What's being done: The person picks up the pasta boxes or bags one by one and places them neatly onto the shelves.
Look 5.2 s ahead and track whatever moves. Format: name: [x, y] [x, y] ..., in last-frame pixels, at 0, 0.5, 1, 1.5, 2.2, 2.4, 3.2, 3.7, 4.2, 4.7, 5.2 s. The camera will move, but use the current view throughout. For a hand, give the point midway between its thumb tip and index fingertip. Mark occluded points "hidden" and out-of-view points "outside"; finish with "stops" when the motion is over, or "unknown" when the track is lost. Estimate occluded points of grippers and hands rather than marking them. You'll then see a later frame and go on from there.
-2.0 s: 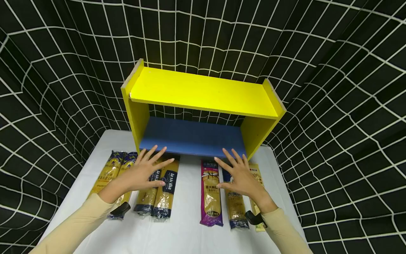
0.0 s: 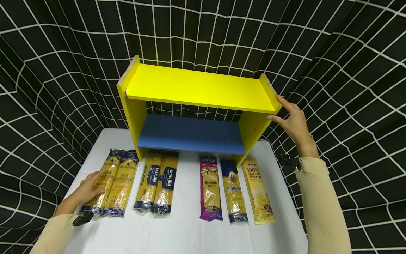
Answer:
yellow spaghetti bag with blue ends: [104, 181] [104, 180] [104, 179] [104, 174] [102, 149] [102, 143] [92, 107] [100, 80] [114, 72] [137, 77] [141, 80]
left hand: [109, 180] [111, 180] [110, 177] [107, 172] [106, 145] [106, 138] [96, 100] [104, 72] [119, 61] [145, 67] [148, 70]

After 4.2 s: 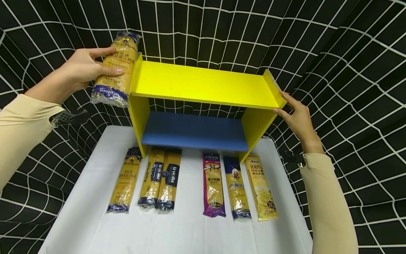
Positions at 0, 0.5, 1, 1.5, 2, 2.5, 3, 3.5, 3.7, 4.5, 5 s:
yellow spaghetti bag with blue ends: [117, 69] [140, 74] [143, 77] [142, 78] stops
left hand: [122, 58] [148, 64] [151, 67] [148, 69] [145, 73] [143, 70] [122, 71] [127, 138] [130, 150] [133, 173] [136, 173]

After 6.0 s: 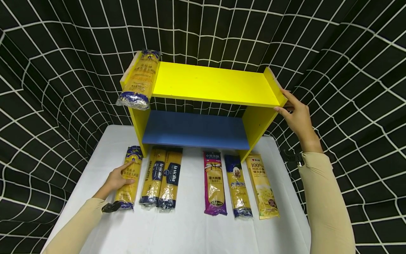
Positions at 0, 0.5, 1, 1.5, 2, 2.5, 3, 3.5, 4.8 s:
yellow spaghetti bag with blue ends: [129, 177] [126, 177] [119, 167] [108, 146] [99, 118] [95, 98] [97, 72] [120, 62] [165, 80]
left hand: [137, 171] [134, 171] [127, 160] [116, 136] [105, 107] [100, 85] [102, 57] [127, 46] [176, 68]

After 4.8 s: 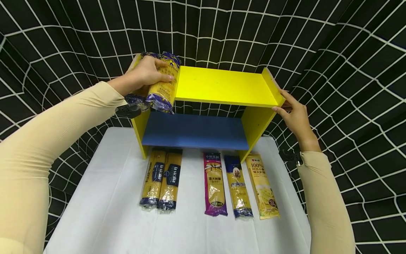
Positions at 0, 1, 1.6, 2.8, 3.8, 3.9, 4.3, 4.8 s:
left hand: [174, 70] [168, 75] [166, 71] [167, 167] [158, 175] [158, 175] stops

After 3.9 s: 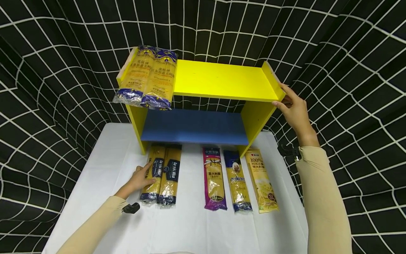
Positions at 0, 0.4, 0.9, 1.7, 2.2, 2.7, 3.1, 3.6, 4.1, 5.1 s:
La Sicilia spaghetti bag with navy label: [153, 174] [153, 174] [153, 173] [151, 172] [160, 172] [175, 177] [184, 179] [191, 174] [194, 162] [186, 93]
left hand: [158, 171] [158, 170] [159, 169] [155, 168] [164, 168] [179, 176] [189, 178] [194, 172] [197, 159] [188, 82]

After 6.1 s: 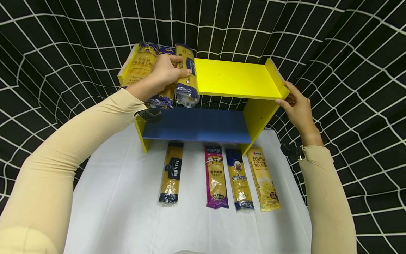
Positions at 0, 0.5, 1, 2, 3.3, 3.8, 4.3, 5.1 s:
left hand: [191, 63] [191, 69] [189, 72] [195, 92] [177, 169] [179, 169] [180, 169] [182, 167]

